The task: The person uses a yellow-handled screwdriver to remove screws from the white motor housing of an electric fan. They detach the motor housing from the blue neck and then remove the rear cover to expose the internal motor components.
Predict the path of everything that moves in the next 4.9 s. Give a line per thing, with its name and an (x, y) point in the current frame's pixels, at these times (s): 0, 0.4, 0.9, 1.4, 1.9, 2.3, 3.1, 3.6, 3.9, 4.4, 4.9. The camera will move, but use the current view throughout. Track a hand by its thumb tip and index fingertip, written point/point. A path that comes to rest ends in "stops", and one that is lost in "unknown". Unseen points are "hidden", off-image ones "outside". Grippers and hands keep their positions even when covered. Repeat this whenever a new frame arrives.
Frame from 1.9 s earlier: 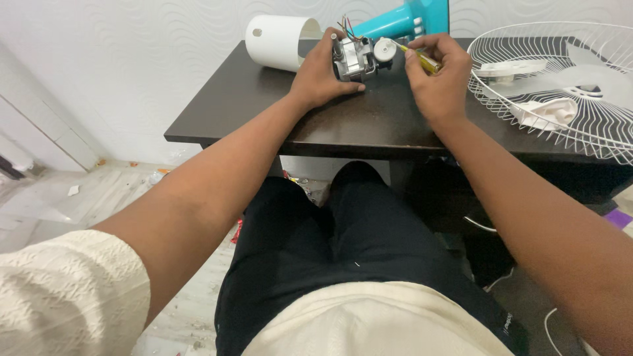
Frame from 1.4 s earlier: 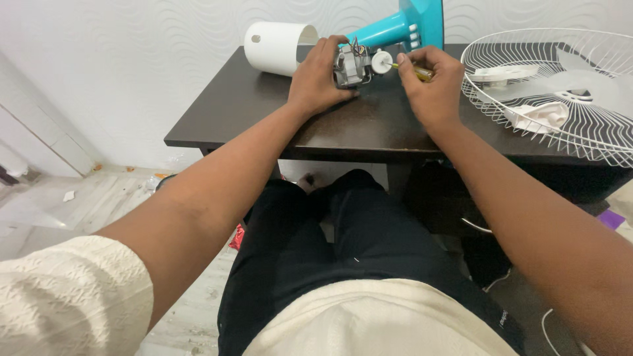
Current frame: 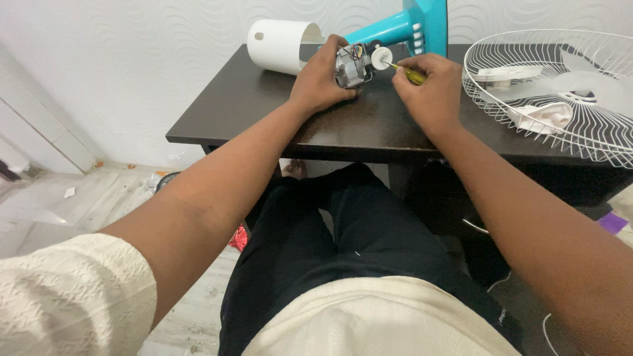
yellow-handled screwdriver: (408, 72) (413, 73) (407, 60) (406, 56) (403, 63) (406, 67) (410, 67) (407, 67) stops
right hand: (400, 70)/(402, 64) (401, 68)/(405, 65) (398, 60)/(407, 64) (410, 63)/(403, 52) (397, 71)/(397, 60) (397, 69)/(404, 66) stops

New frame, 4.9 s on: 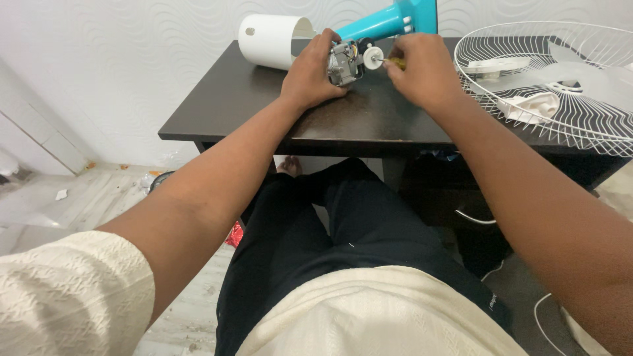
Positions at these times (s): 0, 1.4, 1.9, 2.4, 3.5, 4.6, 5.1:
yellow-handled screwdriver: (396, 62) (387, 86) (388, 81) (419, 55) (392, 55) (415, 49) (411, 50)
blue fan body with exposed motor: (353, 59) (352, 57) (354, 56) (355, 59) (360, 57) (364, 59) (365, 50)
small metal screw: (376, 58) (373, 95) (374, 93) hidden hidden hidden hidden
left hand: (346, 87)/(336, 42) (346, 89)/(337, 42) (346, 87)/(337, 40) (346, 88)/(342, 39) (353, 89)/(349, 35) (351, 84)/(366, 39) (377, 65)/(379, 36)
right hand: (388, 64)/(395, 56) (376, 103)/(387, 87) (375, 92)/(383, 89) (405, 69)/(394, 74) (374, 72)/(386, 54) (373, 62)/(385, 58) (377, 50)/(379, 55)

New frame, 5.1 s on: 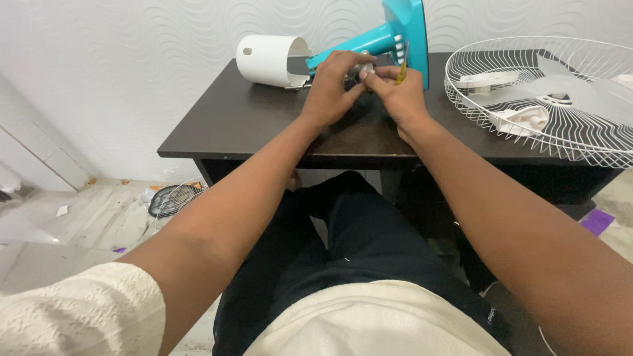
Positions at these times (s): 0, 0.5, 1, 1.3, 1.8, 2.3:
yellow-handled screwdriver: (403, 71) (412, 81) (413, 83) (408, 97) (396, 101) (427, 91)
left hand: (370, 86)/(370, 59) (363, 76)/(348, 53) (363, 76)/(349, 53) (363, 75)/(348, 53) (362, 76)/(348, 54) (361, 84)/(348, 57)
right hand: (370, 71)/(371, 76) (391, 93)/(379, 80) (394, 80)/(384, 72) (395, 97)/(380, 88) (390, 111)/(380, 102) (411, 100)/(414, 93)

